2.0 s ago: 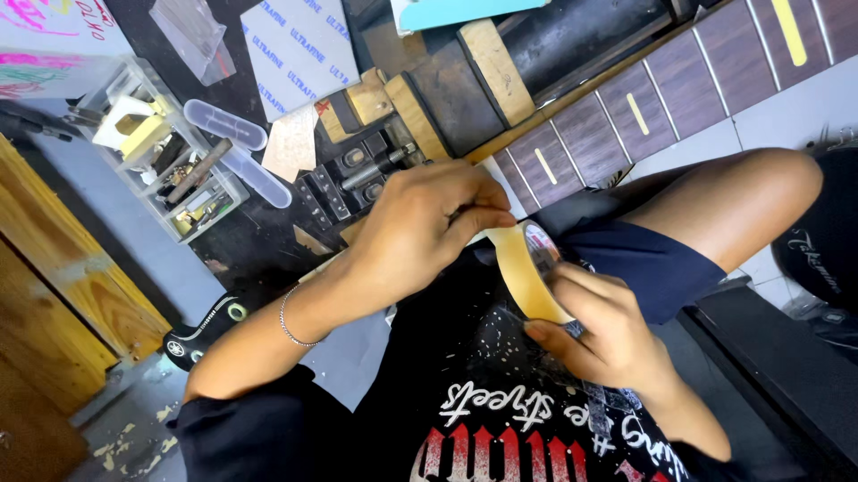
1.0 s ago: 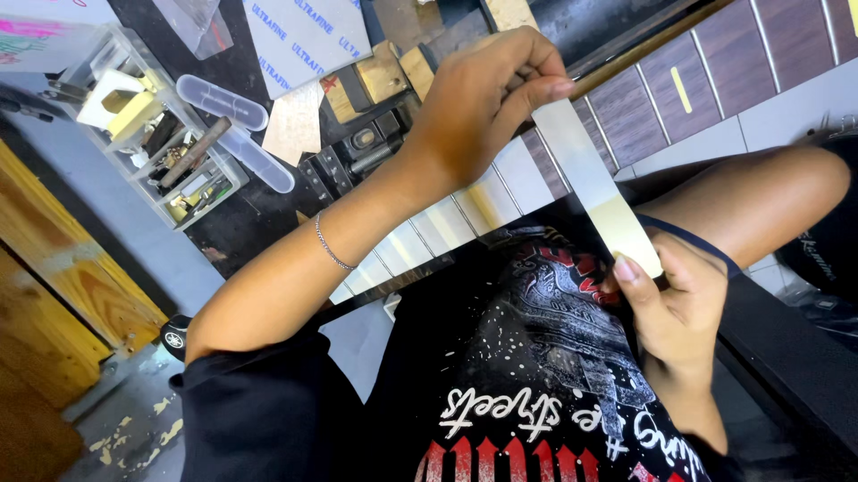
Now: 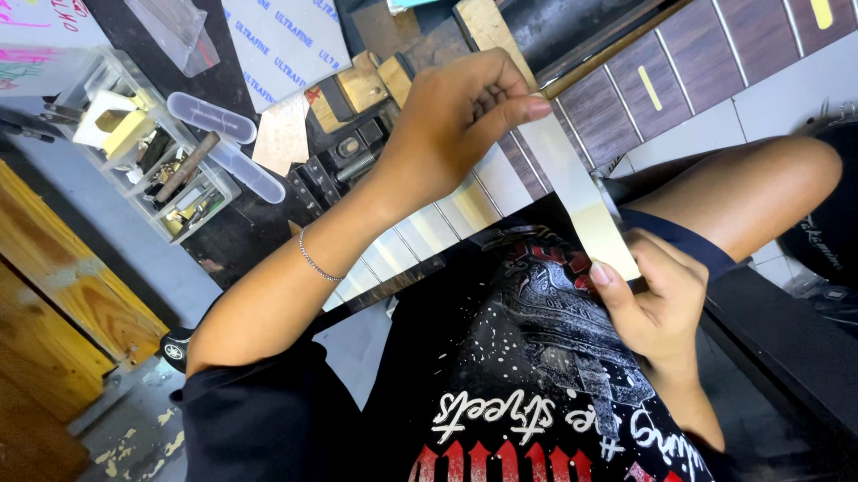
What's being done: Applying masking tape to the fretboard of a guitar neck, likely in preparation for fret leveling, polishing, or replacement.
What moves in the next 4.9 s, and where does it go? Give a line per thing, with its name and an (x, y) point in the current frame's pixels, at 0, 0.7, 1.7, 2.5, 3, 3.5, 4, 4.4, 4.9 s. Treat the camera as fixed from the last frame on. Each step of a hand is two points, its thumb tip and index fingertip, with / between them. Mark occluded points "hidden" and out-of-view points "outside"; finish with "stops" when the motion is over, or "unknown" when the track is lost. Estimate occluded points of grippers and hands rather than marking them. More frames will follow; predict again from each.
thin metal cutting blade: hidden hidden hidden hidden hidden (701, 104) (644, 239) (605, 202) (591, 207)
left hand: (546, 107)/(527, 114) (549, 113)/(526, 121) (535, 97)/(506, 125) (532, 101)/(522, 128) (559, 134)/(512, 170) (533, 171)/(561, 106) (571, 282)/(601, 229) (574, 286)/(599, 223) (572, 294)/(600, 231)
right hand: (596, 264)/(613, 288) (595, 263)/(622, 287) (587, 260)/(611, 278) (585, 253)/(595, 269) (647, 239)/(614, 213) (702, 110)/(742, 113) (707, 228)/(704, 220) (655, 188)/(647, 180) (627, 205)/(617, 199)

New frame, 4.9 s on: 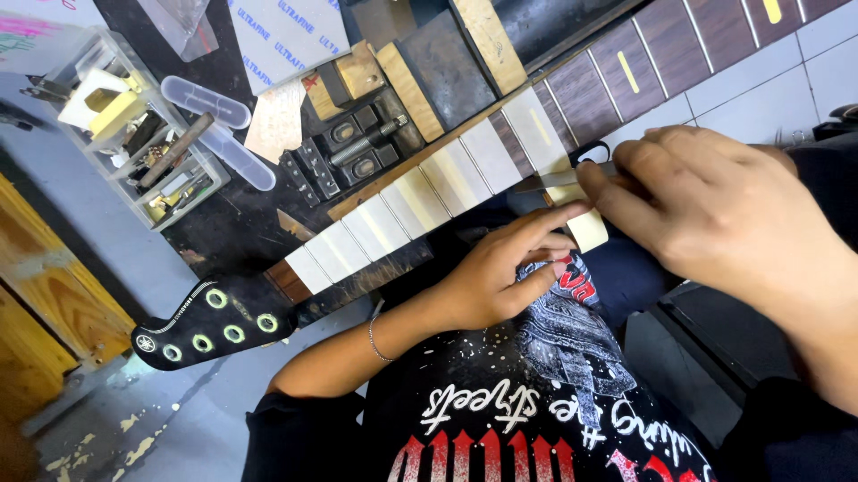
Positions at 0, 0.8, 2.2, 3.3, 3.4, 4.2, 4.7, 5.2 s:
roll of cream masking tape: (579, 222) (589, 253) (626, 246) (616, 244) (620, 243) (594, 252) (551, 245) (579, 243)
thin metal cutting blade: (579, 175) (694, 115) (667, 103) (667, 103) (667, 103) (667, 103) (667, 103) hidden
left hand: (561, 269)/(586, 207) (579, 296)/(617, 266) (572, 164)/(528, 75) (589, 169)/(510, 88) (590, 165)/(509, 98) (575, 189)/(569, 139) (525, 202)/(519, 210) (478, 81)/(471, 93)
right hand: (612, 176)/(603, 168) (686, 136)/(702, 117) (630, 288)/(638, 280) (631, 288)/(625, 275) (631, 288)/(626, 277) (614, 309)/(598, 295) (553, 314)/(557, 294) (574, 267)/(571, 291)

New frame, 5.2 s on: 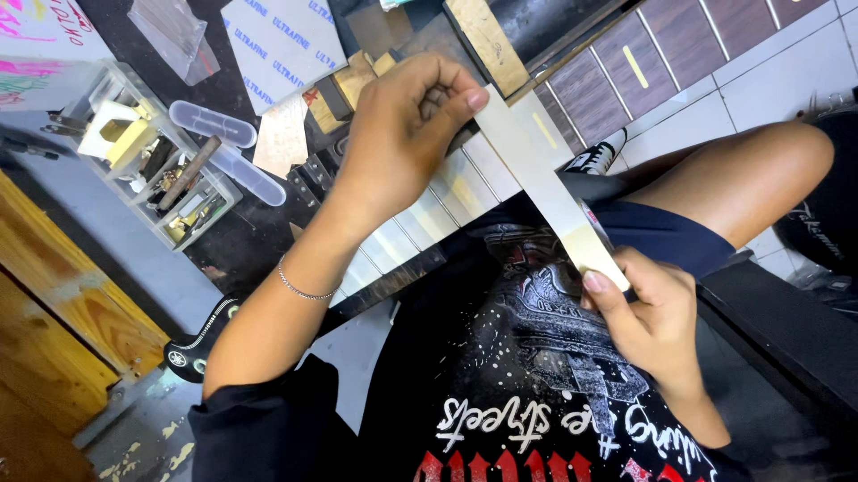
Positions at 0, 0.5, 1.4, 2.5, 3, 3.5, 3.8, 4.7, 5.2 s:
left hand: (479, 92)/(473, 104) (493, 96)/(489, 108) (489, 101)/(488, 112) (490, 98)/(489, 109) (492, 99)/(488, 111) (491, 102)/(487, 114) (481, 104)/(470, 120) (488, 105)/(475, 121) (501, 114)/(491, 129)

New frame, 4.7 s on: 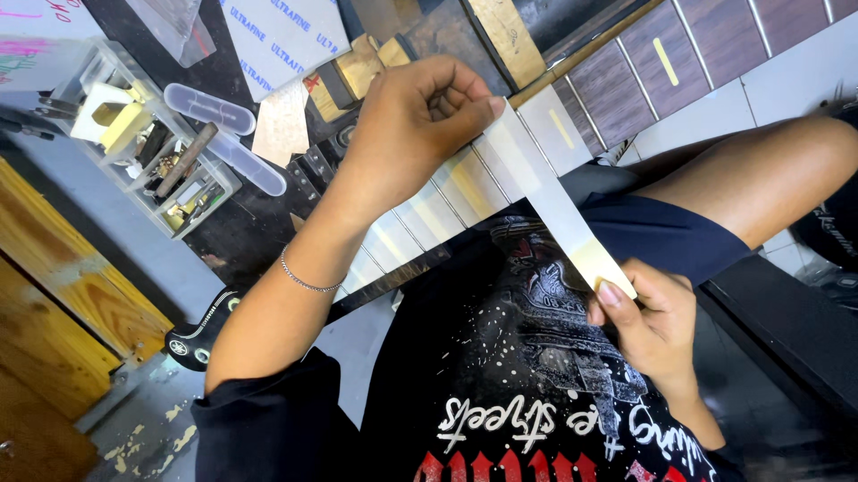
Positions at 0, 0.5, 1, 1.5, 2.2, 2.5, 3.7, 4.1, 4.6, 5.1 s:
roll of cream masking tape: (598, 270) (595, 269) (593, 272) (592, 270) (587, 265) (586, 264) (587, 266) (590, 267) (589, 264) (586, 257)
left hand: (500, 102)/(485, 119) (513, 113)/(502, 127) (512, 99)/(497, 125) (510, 103)/(504, 124) (513, 100)/(503, 124) (512, 102)/(502, 126) (509, 109)/(505, 126) (526, 153)/(523, 107) (537, 190)/(516, 106) (517, 151)/(511, 102)
right hand: (602, 286)/(593, 314) (601, 286)/(593, 315) (598, 290)/(589, 316) (600, 288)/(594, 316) (599, 280)/(589, 314) (600, 278)/(591, 311) (600, 279)/(591, 311) (602, 279)/(590, 311) (599, 277)/(587, 307) (592, 270)/(581, 287)

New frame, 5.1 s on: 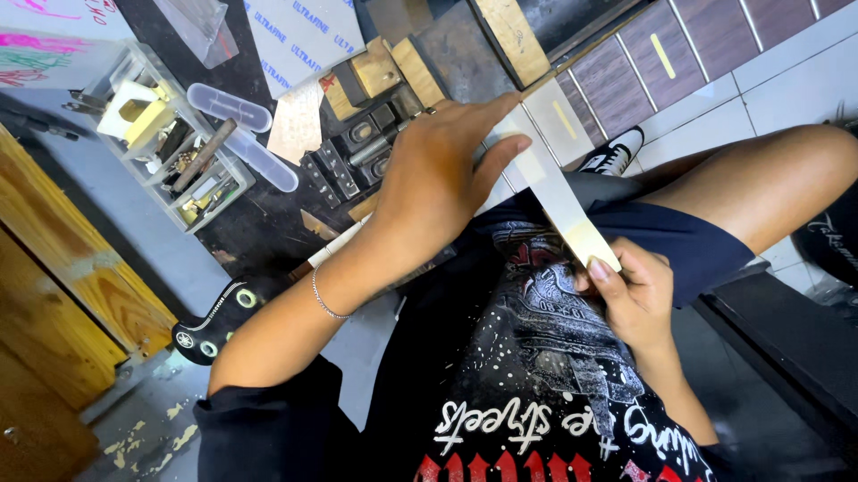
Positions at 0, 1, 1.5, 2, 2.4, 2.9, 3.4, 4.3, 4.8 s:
roll of cream masking tape: (590, 249) (598, 268) (590, 270) (601, 267) (601, 265) (608, 280) (615, 277) (689, 245) (648, 246)
thin metal cutting blade: hidden (702, 92) (722, 92) (600, 210) (567, 198) (628, 165) hidden hidden hidden
left hand: (524, 136)/(518, 90) (574, 237)/(594, 208) (572, 249)/(597, 228) (579, 266)/(612, 249) (586, 264)/(614, 253) (577, 268)/(616, 258) (600, 290)/(634, 280) (557, 179)/(508, 96) (575, 195)/(542, 75)
right hand: (596, 261)/(585, 280) (620, 284)/(597, 292) (731, 101)/(773, 82) (697, 207)/(660, 194) (642, 171)/(606, 177) (669, 190)/(650, 161) (713, 70)/(738, 70) (711, 295)/(717, 279) (669, 275)/(673, 260)

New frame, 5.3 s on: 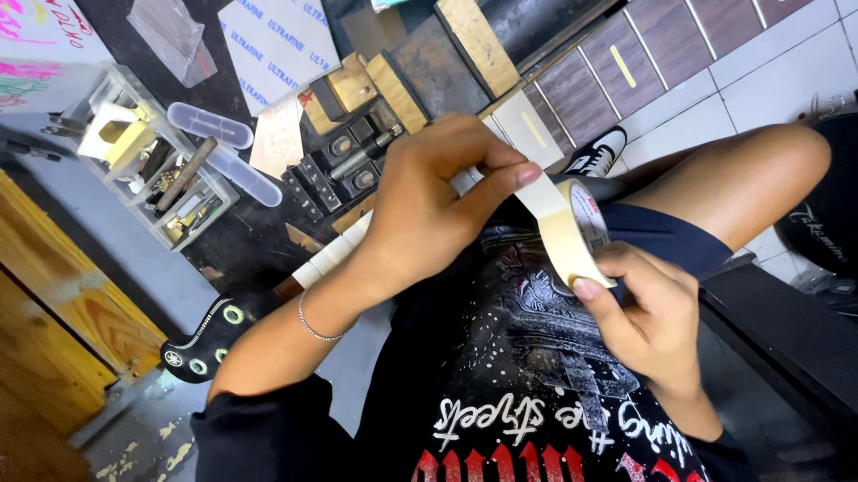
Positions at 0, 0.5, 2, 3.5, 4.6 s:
roll of cream masking tape: (576, 238) (594, 222) (588, 218) (585, 219) (598, 198)
left hand: (534, 167)/(525, 179) (524, 68)/(514, 94) (533, 74)/(522, 99) (529, 61)/(510, 96) (564, 103)/(536, 66)
right hand: (576, 284)/(582, 285) (605, 221)/(591, 259) (615, 223)/(602, 255) (620, 219)/(603, 248) (627, 198)/(610, 228)

